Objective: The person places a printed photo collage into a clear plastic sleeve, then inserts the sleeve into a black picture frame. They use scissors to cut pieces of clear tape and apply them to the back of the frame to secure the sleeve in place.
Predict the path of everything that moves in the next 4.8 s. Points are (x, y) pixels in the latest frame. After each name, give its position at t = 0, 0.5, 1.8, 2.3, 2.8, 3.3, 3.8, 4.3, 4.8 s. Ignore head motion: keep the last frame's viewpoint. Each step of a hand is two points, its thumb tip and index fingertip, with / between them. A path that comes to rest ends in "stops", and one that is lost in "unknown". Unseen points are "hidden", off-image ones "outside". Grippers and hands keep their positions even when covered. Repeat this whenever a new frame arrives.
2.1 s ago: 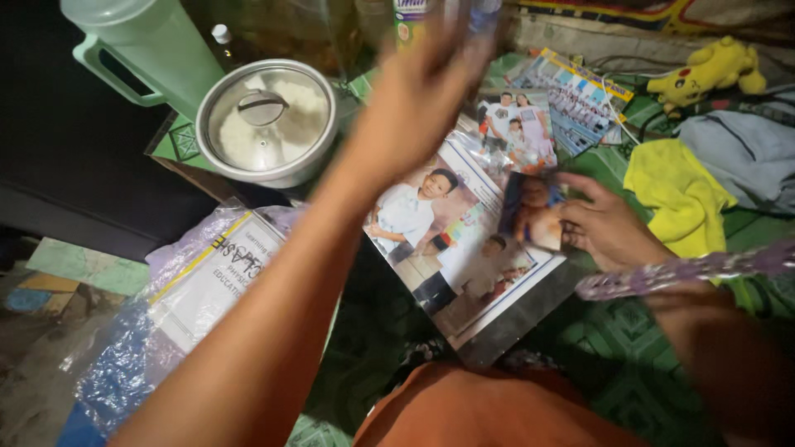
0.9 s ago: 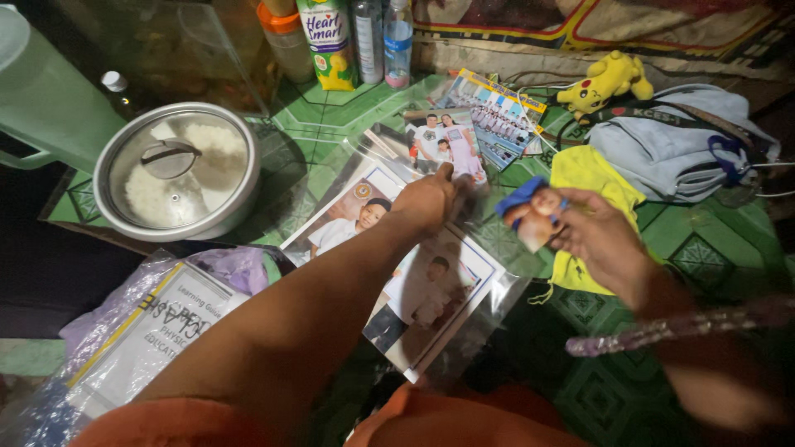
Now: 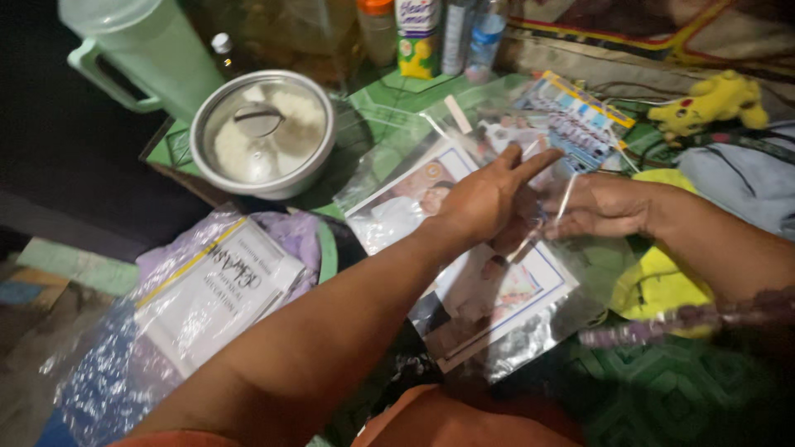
small baby photo: (519, 231) (474, 242) (425, 276) (423, 272) stops
clear plastic sleeve with photo collage: (462, 248) (462, 258) (464, 266) (467, 267) (466, 264) (466, 265) (465, 265) (459, 263) (453, 262)
left hand: (521, 214)/(558, 150) (425, 264)/(420, 225) (386, 285)/(391, 279) (387, 283)/(396, 272) (388, 278)/(398, 270) (388, 277)/(403, 267) (394, 275)/(402, 268) (392, 277)/(397, 270) (406, 277)/(396, 274)
right hand: (551, 202)/(531, 199) (508, 214)/(490, 220) (450, 264)/(449, 271) (444, 264)/(446, 273) (451, 260)/(456, 267) (454, 261)/(460, 269) (461, 256)/(465, 256) (527, 195)/(522, 209) (564, 190)/(557, 182)

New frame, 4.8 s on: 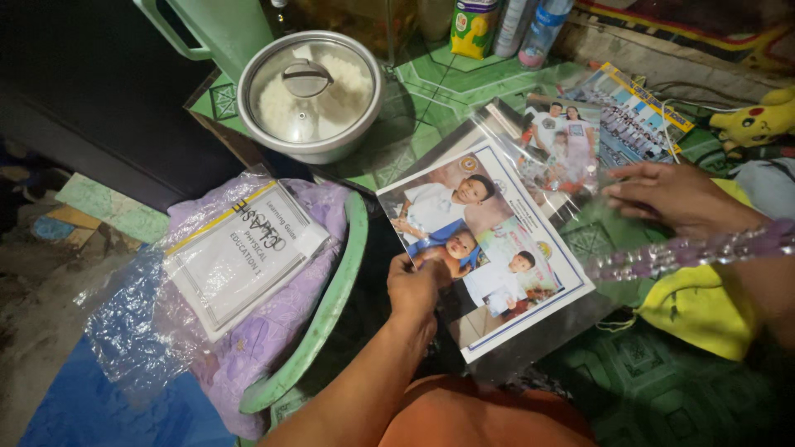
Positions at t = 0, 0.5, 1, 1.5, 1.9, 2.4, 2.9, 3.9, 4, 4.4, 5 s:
small baby photo: (450, 253) (470, 268) (474, 275) (482, 283) (483, 286) (485, 287) (486, 291) (482, 289) (479, 290) (491, 287) (548, 165)
clear plastic sleeve with photo collage: (484, 248) (494, 250) (491, 252) (496, 254) (496, 257) (499, 257) (500, 260) (493, 257) (490, 258) (514, 250) (576, 123)
left hand: (435, 257)/(426, 252) (465, 278)/(457, 280) (443, 270)/(441, 275) (455, 284)/(457, 286) (456, 287)/(459, 290) (451, 280)/(455, 284) (427, 266)/(439, 270) (413, 136)/(409, 125) (416, 138)/(407, 126) (415, 115)/(417, 113) outside
right hand: (616, 188)/(608, 178) (636, 143)/(639, 127) (616, 309)/(616, 310) (582, 326)/(584, 317) (582, 325)/(584, 315) (584, 324)/(584, 318) (588, 324)/(582, 319) (632, 222)/(658, 218) (625, 220)/(648, 216) (685, 223)/(686, 203) outside

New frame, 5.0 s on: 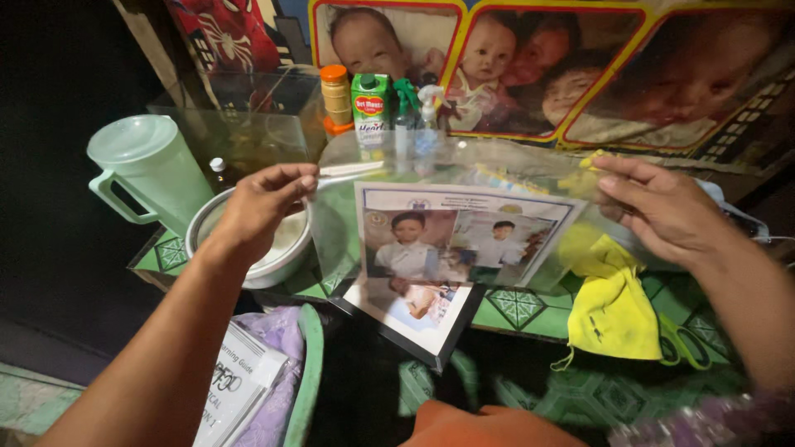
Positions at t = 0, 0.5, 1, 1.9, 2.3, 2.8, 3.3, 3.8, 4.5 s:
small baby photo: (456, 264) (451, 280) (455, 279) hidden hidden hidden hidden hidden hidden
clear plastic sleeve with photo collage: (462, 233) (456, 249) (463, 251) (449, 324) (449, 328) (446, 332) (438, 333) (429, 336) (422, 321)
left hand: (307, 181)/(313, 174) (340, 206)/(320, 204) (432, 227)/(441, 190) (443, 356)/(448, 346) (444, 372)/(447, 362) (471, 421)/(451, 430) (441, 373)/(451, 376) (441, 368)/(445, 372) (390, 329)/(444, 332)
right hand: (609, 184)/(599, 168) (590, 193)/(578, 181) (600, 201)/(584, 189) (507, 368)/(483, 334) (506, 378)/(491, 351) (509, 364)/(486, 332) (479, 403)/(470, 357) (474, 348)/(458, 334) (466, 327)/(454, 331)

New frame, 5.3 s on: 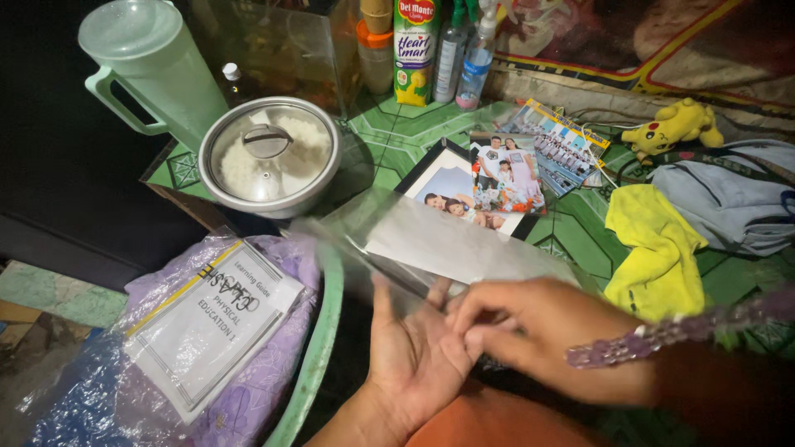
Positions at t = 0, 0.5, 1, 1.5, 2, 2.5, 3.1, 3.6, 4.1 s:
clear plastic sleeve with photo collage: (457, 255) (459, 251) (461, 236) (460, 241) (474, 237) (469, 243) (469, 239) stops
left hand: (370, 265)/(468, 254) (384, 272)/(457, 260) (377, 268)/(432, 256) (407, 293)/(417, 291) (376, 268)/(373, 259) (341, 263)/(343, 255) (358, 262)/(353, 250) (364, 255)/(354, 244) (370, 254)/(356, 247)
right hand: (476, 344)/(464, 334) (472, 357)/(468, 342) (457, 286)/(450, 286) (445, 283)/(444, 288) (466, 277)/(465, 278) (442, 323)/(443, 315) (454, 292)/(458, 295) (454, 283)/(461, 286) (451, 283)/(465, 285)

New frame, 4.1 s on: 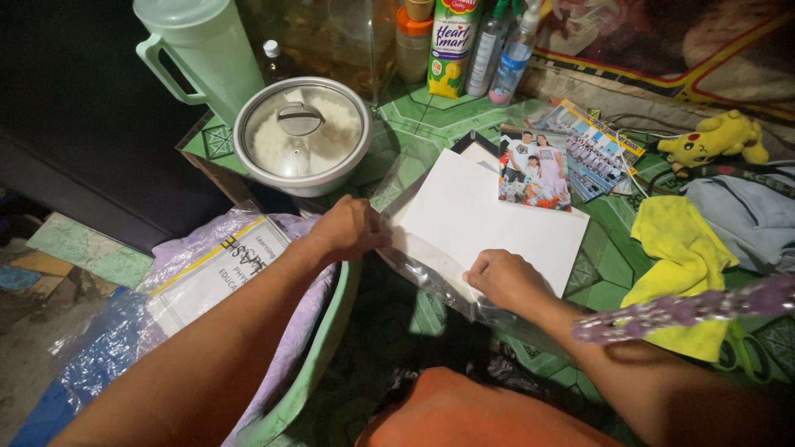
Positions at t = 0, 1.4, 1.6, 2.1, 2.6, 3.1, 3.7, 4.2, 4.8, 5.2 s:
clear plastic sleeve with photo collage: (487, 232) (488, 234) (485, 233) (487, 231) (492, 229) (500, 215) (550, 176) (558, 169) (546, 173) (544, 178)
left hand: (387, 242)/(374, 233) (381, 230)/(362, 216) (376, 227)/(356, 219) (371, 228)/(352, 225) (409, 261)/(421, 235) (418, 257)/(437, 244) (494, 73)/(500, 69) (461, 73)/(456, 74) (475, 108)/(474, 85) (465, 104)/(464, 92)
right hand: (466, 278)/(479, 282) (513, 295)/(518, 279) (569, 338)/(563, 320) (551, 341)/(549, 348) (554, 335)/(578, 308) (542, 305)/(536, 286) (694, 143)/(696, 123) (697, 135)/(695, 129) (683, 130)/(681, 122) (690, 147)/(692, 132)

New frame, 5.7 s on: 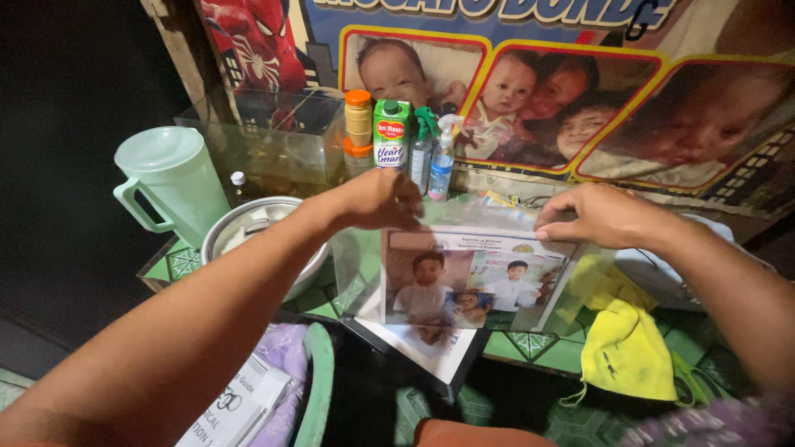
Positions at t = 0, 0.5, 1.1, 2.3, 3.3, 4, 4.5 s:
small baby photo: (468, 309) (467, 325) (473, 275) hidden hidden hidden hidden
clear plastic sleeve with photo collage: (473, 276) (476, 290) (474, 247) (454, 296) (437, 289) (442, 274) (452, 275)
left hand: (412, 225)/(415, 215) (400, 228)/(405, 223) (412, 197)/(406, 190) (376, 352)/(391, 341) (402, 350)/(408, 345) (450, 355)/(452, 342) (504, 364)/(515, 326)
right hand: (539, 238)/(544, 231) (545, 240)/(545, 236) (549, 212)/(553, 197) (516, 371)/(501, 356) (513, 348)/(501, 336) (525, 313)/(514, 304) (536, 306)/(525, 301)

